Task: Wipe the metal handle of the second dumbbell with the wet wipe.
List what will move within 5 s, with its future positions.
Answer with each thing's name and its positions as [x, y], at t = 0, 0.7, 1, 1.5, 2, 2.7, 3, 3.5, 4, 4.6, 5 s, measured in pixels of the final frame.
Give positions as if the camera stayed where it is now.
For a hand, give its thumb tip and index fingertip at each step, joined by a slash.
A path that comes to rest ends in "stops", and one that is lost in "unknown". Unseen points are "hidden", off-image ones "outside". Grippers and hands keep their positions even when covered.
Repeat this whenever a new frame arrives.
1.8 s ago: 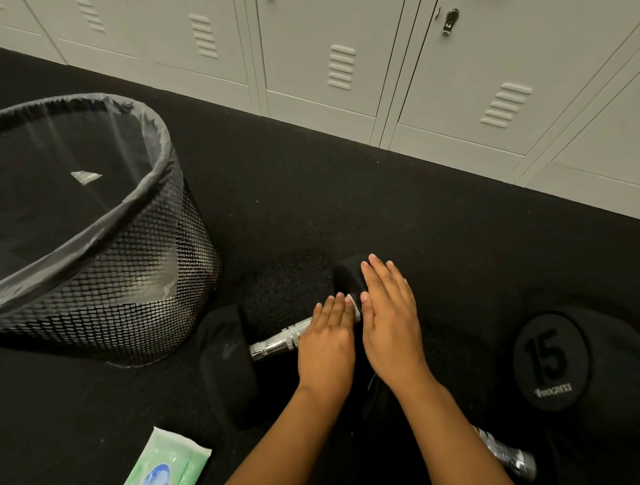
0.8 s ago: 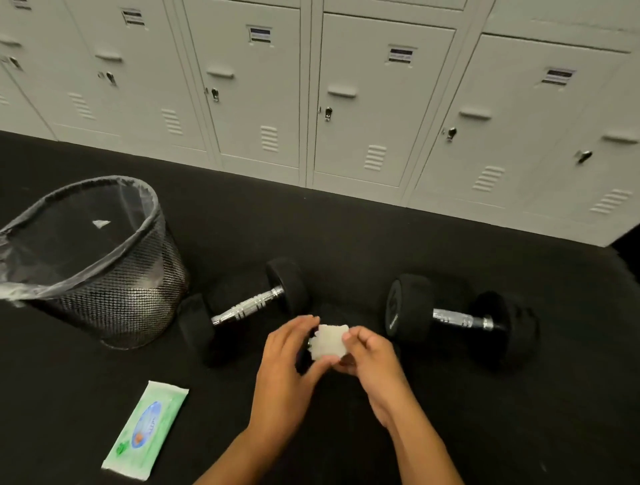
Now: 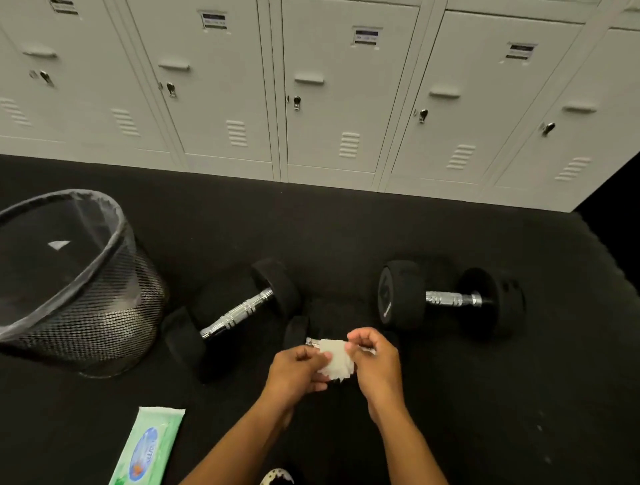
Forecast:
white wet wipe: [335, 359] [319, 349] [313, 349] [310, 346] [310, 347] [313, 341] [314, 339] hidden hidden [309, 347] [318, 361]
left hand: [331, 355]/[331, 360] [301, 372]/[306, 325] [304, 364]/[306, 324] [301, 373]/[308, 325] [303, 364]/[304, 325] [304, 363]/[306, 321] [302, 384]/[308, 322] [301, 384]/[308, 327] [302, 383]/[310, 326] [302, 381]/[309, 328] [301, 375]/[309, 324]
right hand: [347, 345]/[345, 338] [319, 344]/[317, 336] [316, 372]/[317, 341] [313, 358]/[313, 339] [320, 359]/[314, 339] [312, 351]/[309, 342] [313, 339]/[314, 342] [311, 343]/[308, 342] [313, 333]/[314, 342] [315, 351]/[309, 344] [313, 360]/[315, 352]

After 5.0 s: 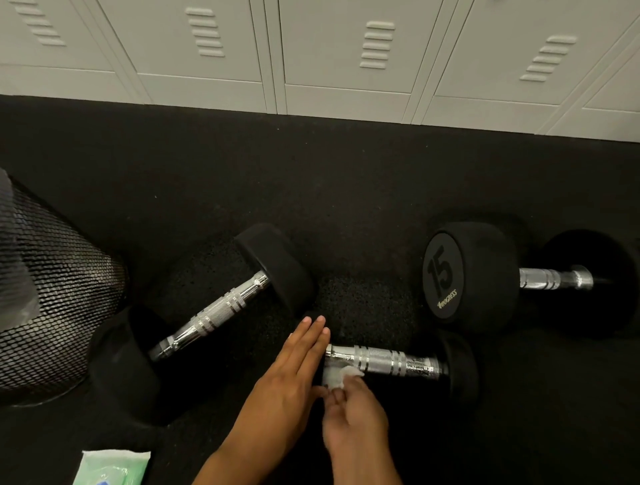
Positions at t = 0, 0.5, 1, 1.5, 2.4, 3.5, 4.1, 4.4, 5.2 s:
white wet wipe: [343, 376] [344, 363] [345, 356] [391, 366] [344, 353] [352, 349] [348, 348] [351, 345] [392, 358]
left hand: [319, 402]/[329, 327] [321, 400]/[329, 326] [322, 397]/[328, 325] [324, 395]/[329, 325] [328, 392]/[325, 328] [324, 403]/[327, 327] [327, 403]/[331, 332] [369, 390]/[374, 350] [395, 362]/[386, 357]
right hand: [335, 374]/[338, 365] [354, 370]/[345, 363] [351, 368]/[345, 351] [400, 373]/[400, 345] [346, 358]/[347, 345] [352, 349]/[350, 355] [351, 400]/[353, 354] [376, 369]/[379, 327] [439, 389]/[447, 338]

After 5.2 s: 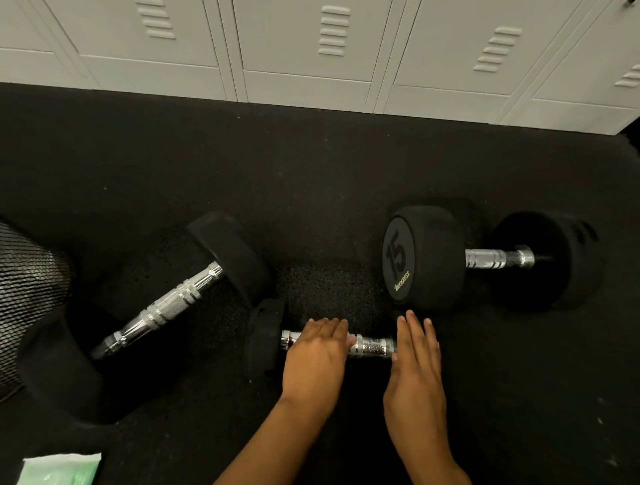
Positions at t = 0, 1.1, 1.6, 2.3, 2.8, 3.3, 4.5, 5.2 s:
white wet wipe: [350, 341] [346, 362] [326, 335] [330, 368] [330, 329] [338, 329] [348, 333] [340, 334]
left hand: [351, 344]/[346, 340] [353, 370]/[359, 370] [330, 348]/[331, 330] [322, 372]/[335, 362] [350, 365]/[353, 333] [360, 359]/[362, 342] [349, 369]/[365, 347] [271, 405]/[284, 323]
right hand: [395, 368]/[402, 318] [392, 362]/[400, 316] [395, 361]/[401, 315] [395, 359]/[399, 316] [395, 358]/[400, 318] [396, 356]/[402, 318] [397, 361]/[402, 318] [337, 361]/[340, 344]

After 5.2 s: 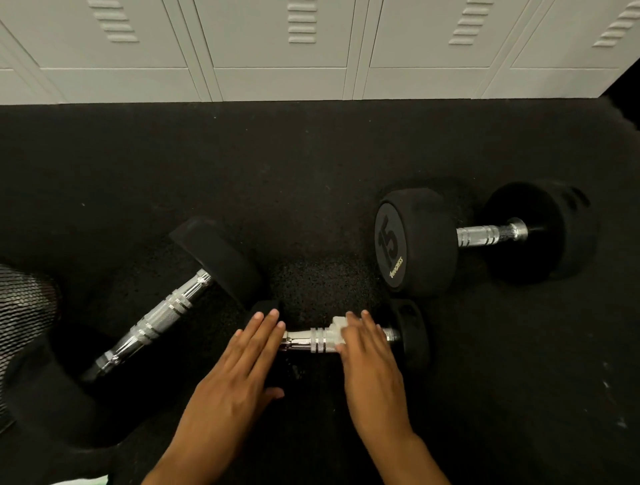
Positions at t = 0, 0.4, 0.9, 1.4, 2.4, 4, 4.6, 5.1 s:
white wet wipe: [339, 328] [338, 328] [339, 335] [348, 332] [336, 332] [376, 353] [374, 358] [372, 362]
left hand: [276, 407]/[280, 323] [277, 402]/[283, 317] [278, 401]/[285, 314] stops
right hand: [339, 355]/[340, 337] [345, 340]/[344, 326] [358, 376]/[352, 329] [358, 374]/[354, 332] [343, 340]/[343, 327] [369, 363]/[373, 354] unknown

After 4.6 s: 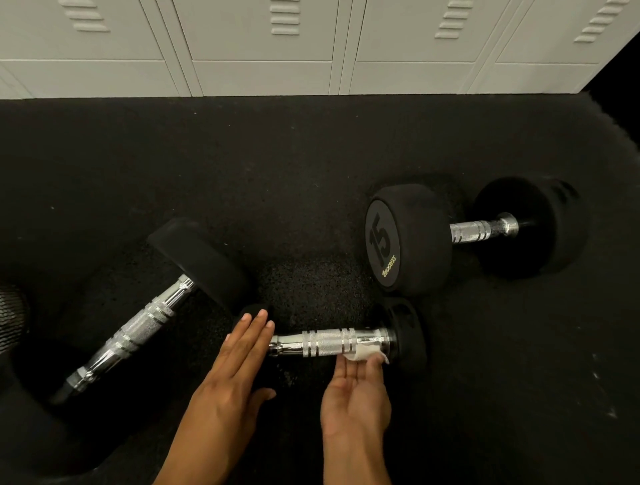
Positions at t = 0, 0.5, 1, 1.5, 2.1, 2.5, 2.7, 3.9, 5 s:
white wet wipe: [368, 360] [367, 365] [330, 342] [339, 325] [346, 333] [363, 338] [372, 334] hidden [366, 349]
left hand: [270, 406]/[275, 318] [269, 405]/[276, 317] [270, 408]/[277, 316] [267, 416]/[280, 317] [353, 396]/[360, 354] [358, 361]/[365, 332] [368, 351]/[373, 327] [375, 336]/[381, 327] [368, 361]/[371, 343]

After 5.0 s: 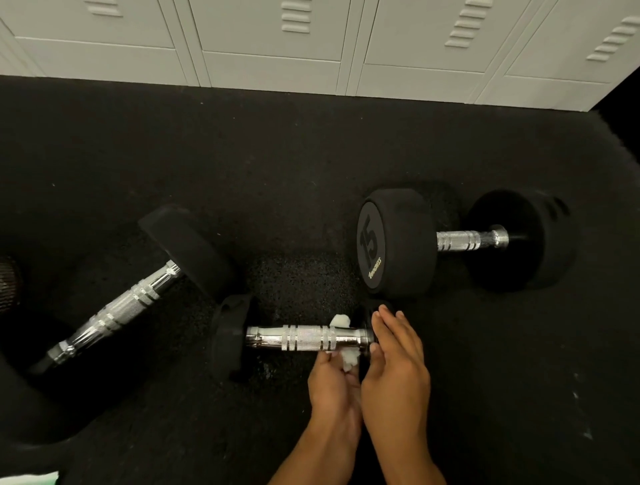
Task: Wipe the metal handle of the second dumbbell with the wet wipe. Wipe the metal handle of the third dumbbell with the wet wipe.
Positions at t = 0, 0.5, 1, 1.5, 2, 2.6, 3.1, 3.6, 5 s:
white wet wipe: [346, 348] [347, 366] [342, 339] [312, 333] [339, 330] [316, 333] [293, 333] [295, 354] [466, 243]
left hand: [346, 360]/[351, 343] [340, 373]/[358, 360] [334, 364]/[342, 336] [276, 363]/[284, 323] [244, 396]/[252, 303] [243, 406]/[249, 309] [258, 365]/[242, 295] [271, 349]/[282, 334] [462, 234]/[470, 241]
right hand: [375, 347]/[374, 313] [376, 346]/[374, 309] [367, 356]/[363, 315] [313, 340]/[326, 320] [335, 381]/[338, 326] [320, 362]/[319, 323] [289, 373]/[284, 330] [306, 377]/[282, 365] [455, 229]/[447, 225]

